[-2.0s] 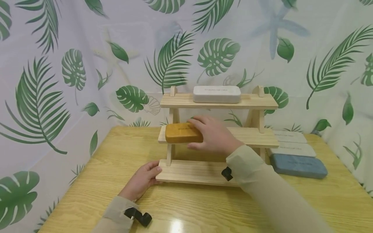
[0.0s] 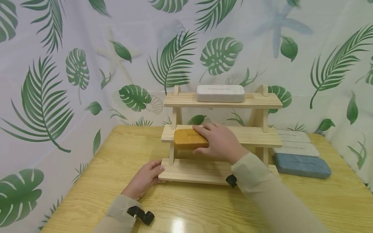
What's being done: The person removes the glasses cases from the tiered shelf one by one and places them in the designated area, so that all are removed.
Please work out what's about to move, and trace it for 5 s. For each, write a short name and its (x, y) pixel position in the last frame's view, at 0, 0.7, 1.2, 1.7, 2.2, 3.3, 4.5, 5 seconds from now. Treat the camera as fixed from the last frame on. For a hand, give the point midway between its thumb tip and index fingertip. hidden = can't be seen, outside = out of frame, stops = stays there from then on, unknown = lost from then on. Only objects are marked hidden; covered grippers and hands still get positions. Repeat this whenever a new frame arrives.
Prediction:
orange glasses case: (197, 138) (208, 141) (218, 142) (233, 147) (255, 154) (303, 172) (303, 177) (302, 175)
right hand: (198, 138) (208, 140) (217, 142) (233, 146) (254, 152) (299, 170) (295, 174) (294, 172)

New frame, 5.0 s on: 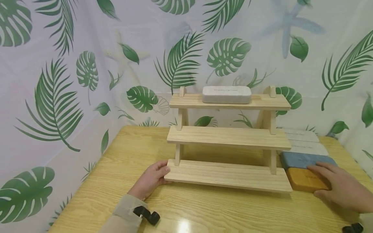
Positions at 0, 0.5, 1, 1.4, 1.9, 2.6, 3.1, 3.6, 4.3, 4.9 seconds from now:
right hand: (304, 176) (301, 170) (299, 155) (292, 145) (274, 131) (242, 109) (229, 98) (223, 97) (224, 100) (225, 103)

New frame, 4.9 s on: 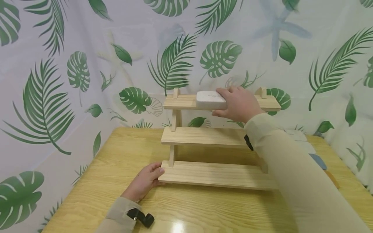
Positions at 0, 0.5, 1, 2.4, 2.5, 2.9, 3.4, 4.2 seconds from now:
white glasses case: (220, 100) (222, 102) (225, 106) (260, 141) (265, 144) (285, 163) (305, 183) (310, 197)
right hand: (218, 103) (218, 105) (221, 109) (261, 140) (264, 143) (280, 161) (298, 180) (303, 192)

